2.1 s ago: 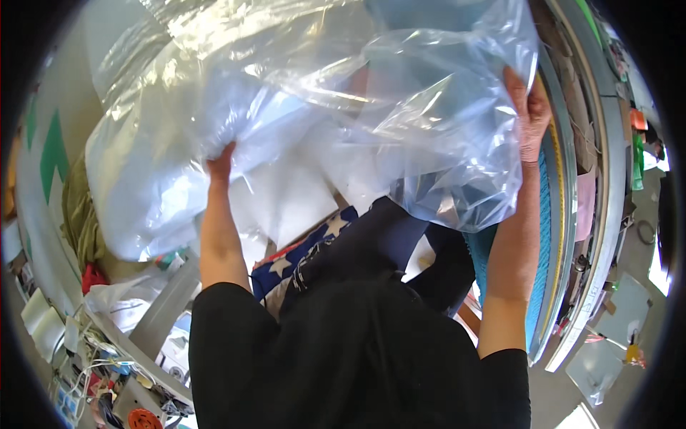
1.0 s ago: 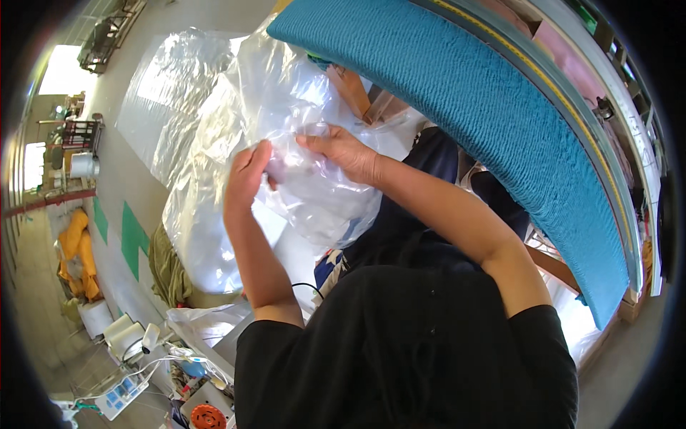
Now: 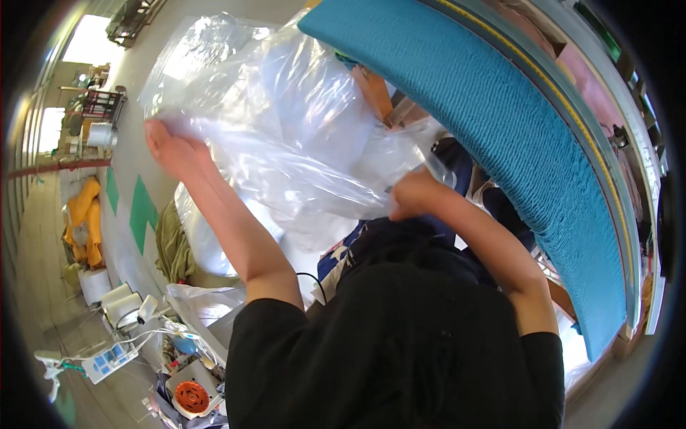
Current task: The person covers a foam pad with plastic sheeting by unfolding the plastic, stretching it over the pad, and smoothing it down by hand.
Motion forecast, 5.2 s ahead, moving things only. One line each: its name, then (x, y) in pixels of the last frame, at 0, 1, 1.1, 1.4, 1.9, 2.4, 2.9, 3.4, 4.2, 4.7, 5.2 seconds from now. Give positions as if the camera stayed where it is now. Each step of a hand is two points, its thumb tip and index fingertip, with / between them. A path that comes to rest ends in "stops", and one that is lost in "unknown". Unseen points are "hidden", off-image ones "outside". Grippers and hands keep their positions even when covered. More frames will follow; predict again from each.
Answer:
large clear plastic sheet: (295, 156) (514, 214) (515, 215) (506, 213) (470, 161) (563, 285) (531, 240) (540, 256) (499, 229) (463, 185) (479, 192)
left hand: (152, 122)/(161, 120) (485, 41)/(483, 48) (495, 59)/(490, 61) (419, 34)/(406, 27) (386, 19)/(368, 2) (497, 101)/(501, 74) unknown
right hand: (399, 224)/(407, 205) (575, 362)/(575, 357) (569, 370)/(570, 365) (546, 381)/(544, 377) (526, 313)/(518, 272) (596, 379)/(596, 383) (607, 310)/(611, 311) (588, 342)/(590, 344) (599, 376)/(598, 378) (581, 379)/(580, 379) outside/(574, 425)

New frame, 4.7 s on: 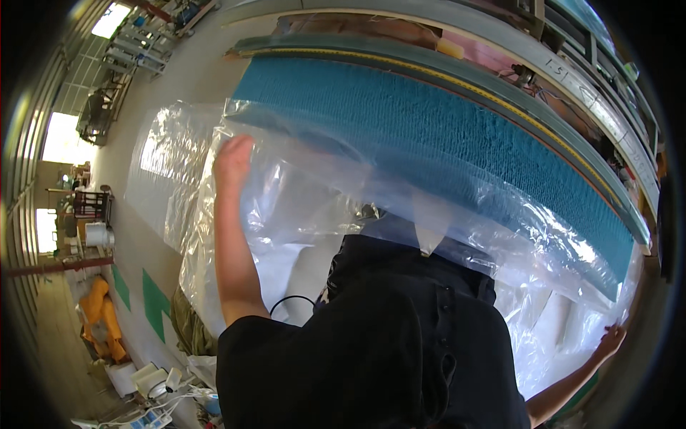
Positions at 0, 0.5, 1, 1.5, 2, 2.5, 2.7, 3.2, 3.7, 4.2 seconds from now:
large clear plastic sheet: (402, 198) (443, 197) (448, 244) (440, 258) (450, 259) (429, 256) (407, 261) (372, 194) (366, 194) (333, 205)
left hand: (249, 148)/(254, 139) (348, 140)/(352, 120) (271, 164)/(274, 159) (200, 152)/(200, 135) (501, 241)/(501, 244) (311, 166)/(311, 164) (302, 186)/(305, 175) (281, 231)/(277, 219) (254, 155)/(252, 153) (357, 192)/(365, 186)
right hand: (615, 326)/(615, 326) (619, 378)/(623, 372) (623, 373)/(627, 369) (591, 292)/(596, 290) (554, 294)/(561, 290) unknown

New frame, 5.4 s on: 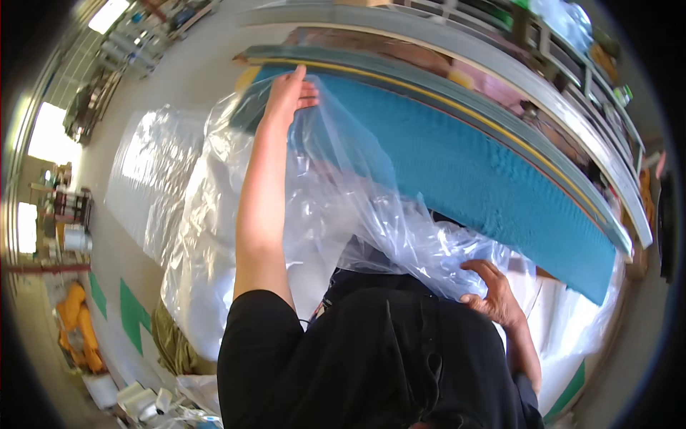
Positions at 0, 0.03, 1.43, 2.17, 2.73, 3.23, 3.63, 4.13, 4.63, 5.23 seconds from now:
large clear plastic sheet: (359, 204) (367, 203) (550, 259) (517, 229) (383, 178) (381, 180) (390, 180) (362, 182) (337, 192) (334, 195)
left hand: (303, 69)/(309, 77) (306, 70)/(310, 75) (313, 90)/(294, 74) (343, 114)/(337, 91) (253, 110)/(243, 102) (257, 83)/(254, 81) (274, 87)/(262, 79) (263, 93)/(248, 83) (224, 267)/(222, 272) (218, 279)/(220, 281)
right hand: (463, 296)/(469, 268) (468, 302)/(477, 276) (633, 350)/(639, 344) (599, 269)/(606, 263) (600, 269)/(607, 257) (601, 285)/(606, 274) (603, 278)/(610, 271) (610, 236)/(617, 229) (565, 204)/(570, 195) (570, 204)/(573, 195)

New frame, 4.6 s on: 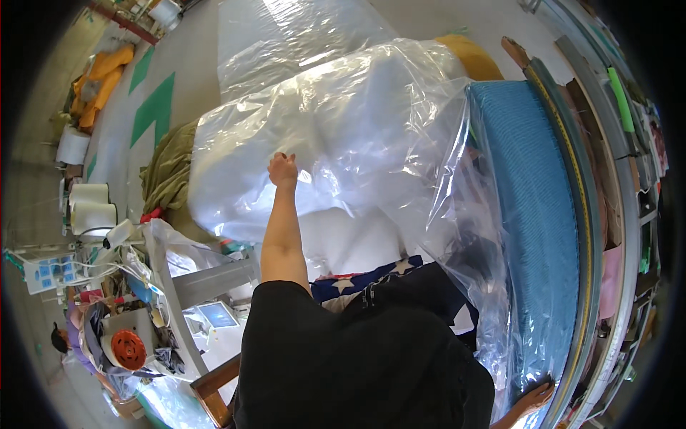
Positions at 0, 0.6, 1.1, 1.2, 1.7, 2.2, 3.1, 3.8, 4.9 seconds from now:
large clear plastic sheet: (466, 220) (458, 217) (462, 217) (461, 217) (465, 222) (518, 324) (519, 407) (518, 399) (491, 333)
left hand: (292, 155)/(285, 158) (272, 158)/(271, 161) (273, 162)/(276, 162) (257, 161)/(260, 159) (317, 89)/(319, 98) (612, 209)/(620, 177) (559, 349)/(570, 340) (546, 359)/(553, 358) (553, 362)/(559, 359)
right hand: (548, 383)/(554, 381) (549, 386)/(555, 382) (548, 385)/(555, 383) (549, 386)/(556, 382) (555, 323)/(558, 305) (450, 327)/(456, 321) outside outside outside

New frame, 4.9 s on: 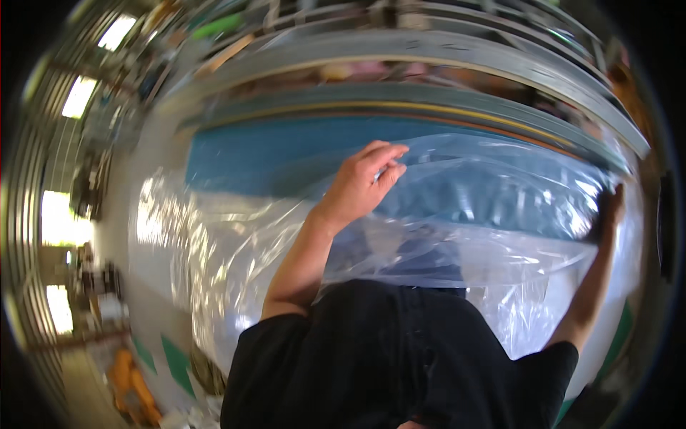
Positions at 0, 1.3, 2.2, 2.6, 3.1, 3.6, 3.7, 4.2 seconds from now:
large clear plastic sheet: (397, 220) (338, 229) (434, 212) (446, 209) (498, 216) (428, 188) (410, 180) (338, 191)
left hand: (398, 167)/(401, 155) (218, 163)/(215, 164) (163, 176)/(164, 169) (170, 172)/(171, 173) (93, 171)/(94, 168) (182, 148)/(181, 147) (177, 149)/(176, 147) (187, 136)/(185, 137)
right hand: (611, 192)/(618, 185) (634, 228)/(637, 226) (624, 233)/(621, 230) (609, 211)/(602, 211) unknown

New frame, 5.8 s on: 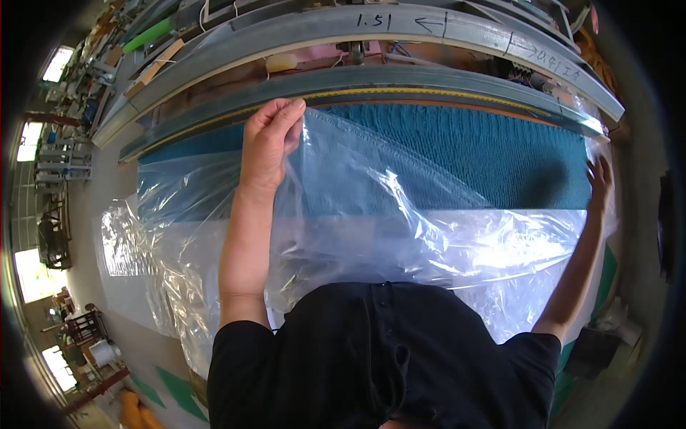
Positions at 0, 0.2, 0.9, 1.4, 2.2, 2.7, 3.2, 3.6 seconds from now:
large clear plastic sheet: (348, 209) (339, 212) (325, 210) (409, 229) (363, 225) (473, 246) (440, 209) (457, 216)
left hand: (299, 104)/(299, 114) (300, 107)/(300, 117) (218, 137)/(207, 126) (195, 90)/(198, 86) (157, 150)/(153, 156) (155, 147)/(154, 150) (153, 157)/(153, 162) (155, 145)/(143, 146)
right hand: (595, 161)/(595, 154) (444, 125)/(441, 110) (407, 114)/(412, 125) (522, 239)/(522, 236) (468, 230)/(460, 237) (628, 280)/(629, 264) (552, 249)/(547, 249) (578, 259)/(575, 237)

